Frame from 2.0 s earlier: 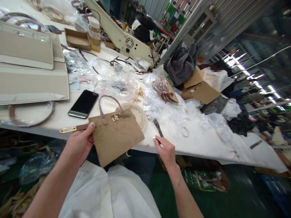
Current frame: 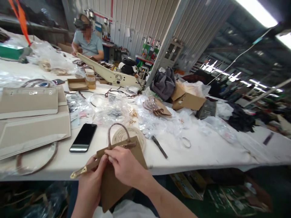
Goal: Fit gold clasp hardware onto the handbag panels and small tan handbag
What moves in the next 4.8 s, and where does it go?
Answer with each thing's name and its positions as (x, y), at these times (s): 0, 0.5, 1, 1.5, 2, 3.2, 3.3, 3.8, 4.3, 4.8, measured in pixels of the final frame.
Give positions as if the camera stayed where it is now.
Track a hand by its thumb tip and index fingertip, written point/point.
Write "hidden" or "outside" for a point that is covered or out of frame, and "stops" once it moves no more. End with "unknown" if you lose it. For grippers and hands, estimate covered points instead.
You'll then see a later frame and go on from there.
tan handbag panel with handle and gold clasp: (119, 176) (126, 167) (124, 169) (125, 170) (123, 176) (123, 176) (123, 175) (124, 175) (127, 174) (122, 179)
small gold hardware fitting: (105, 153) hidden hidden hidden hidden (105, 163) (105, 163) (107, 164) (110, 163) (104, 163)
small gold hardware fitting: hidden hidden (138, 117) (140, 137) (129, 152) (136, 149) (136, 149) (136, 149) (137, 148) (135, 152)
left hand: (108, 156)/(107, 153) (110, 158)/(108, 157) (109, 157)/(107, 153) (110, 159)/(109, 155) (109, 164)/(109, 160) (110, 163)/(110, 159) (111, 162)/(111, 159) (113, 164)/(113, 159) (115, 164)/(115, 159) (110, 165)/(110, 159)
right hand: (109, 160)/(101, 158) (142, 121)/(140, 120) (139, 118)/(138, 119) (142, 138)/(140, 136) (130, 150)/(127, 152) (138, 150)/(134, 148) (138, 150)/(135, 148) (137, 150)/(135, 154) (139, 151)/(135, 151) (140, 152)/(151, 136)

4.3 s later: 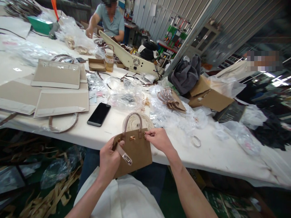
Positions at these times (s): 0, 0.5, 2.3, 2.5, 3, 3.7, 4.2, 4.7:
tan handbag panel with handle and gold clasp: (133, 153) (129, 155) hidden hidden hidden (131, 149) (135, 144) (161, 148)
small gold hardware fitting: (120, 140) (115, 139) hidden hidden hidden hidden (118, 126) hidden
small gold hardware fitting: (145, 133) (143, 136) hidden hidden hidden hidden (149, 122) hidden
right hand: (146, 136)/(143, 136) (148, 137)/(161, 125) unknown

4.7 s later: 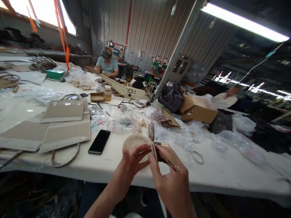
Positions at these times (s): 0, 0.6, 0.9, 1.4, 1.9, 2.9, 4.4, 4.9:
tan handbag panel with handle and gold clasp: (156, 167) (152, 201) (144, 200) (139, 159) (139, 160) (137, 160) (141, 169) (141, 171)
left hand: (125, 148)/(147, 146) (134, 187)/(136, 180) (133, 187)/(134, 182) (130, 145)/(130, 143) (128, 144)/(129, 143) (128, 144)/(128, 142) (128, 152)/(130, 147) (129, 151)/(129, 148)
right hand: (154, 157)/(152, 148) (173, 172)/(171, 165) (161, 173)/(160, 168) (151, 144)/(151, 143) (150, 144)/(149, 144) (148, 145)/(148, 139) (152, 152)/(151, 147) (154, 152)/(151, 146)

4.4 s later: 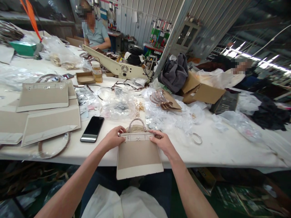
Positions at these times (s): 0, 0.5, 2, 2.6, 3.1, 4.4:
small silver backing plate: hidden hidden (170, 119) (142, 142) (144, 143) (144, 140)
left hand: (124, 139)/(126, 133) (125, 138)/(126, 135) (126, 139)/(126, 135) (133, 139)/(127, 136) (138, 138)/(130, 140) (136, 142)/(138, 139)
right hand: (151, 138)/(149, 132) (152, 137)/(150, 131) (170, 120)/(167, 120) (146, 143)/(144, 144) (148, 143)/(145, 144) (145, 141)/(144, 142)

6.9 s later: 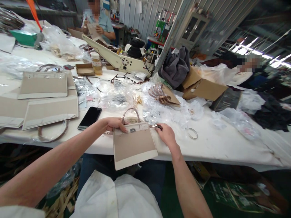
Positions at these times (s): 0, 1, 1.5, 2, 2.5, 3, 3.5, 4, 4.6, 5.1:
flat dark metal tool: (162, 130) (144, 127) (142, 127) (142, 128) (142, 128) (141, 129) (142, 129) (144, 127) (139, 125) (142, 127)
right hand: (157, 129)/(157, 127) (145, 117)/(146, 130) (146, 116)/(141, 116) (143, 118)/(143, 132) (143, 119)/(142, 129) (141, 120)/(143, 133) (144, 119)/(144, 133) (148, 114)/(148, 129) (139, 106)/(141, 121) (146, 114)/(147, 129)

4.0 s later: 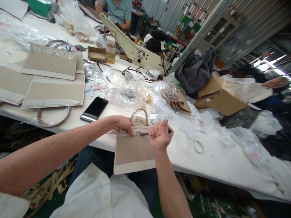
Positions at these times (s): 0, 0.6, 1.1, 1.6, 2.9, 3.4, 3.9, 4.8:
flat dark metal tool: (156, 133) (150, 128) (153, 133) (149, 132) hidden hidden (155, 133) hidden
right hand: (164, 120)/(158, 135) (154, 108)/(152, 124) (163, 119)/(158, 136) (153, 121)/(151, 136) unknown

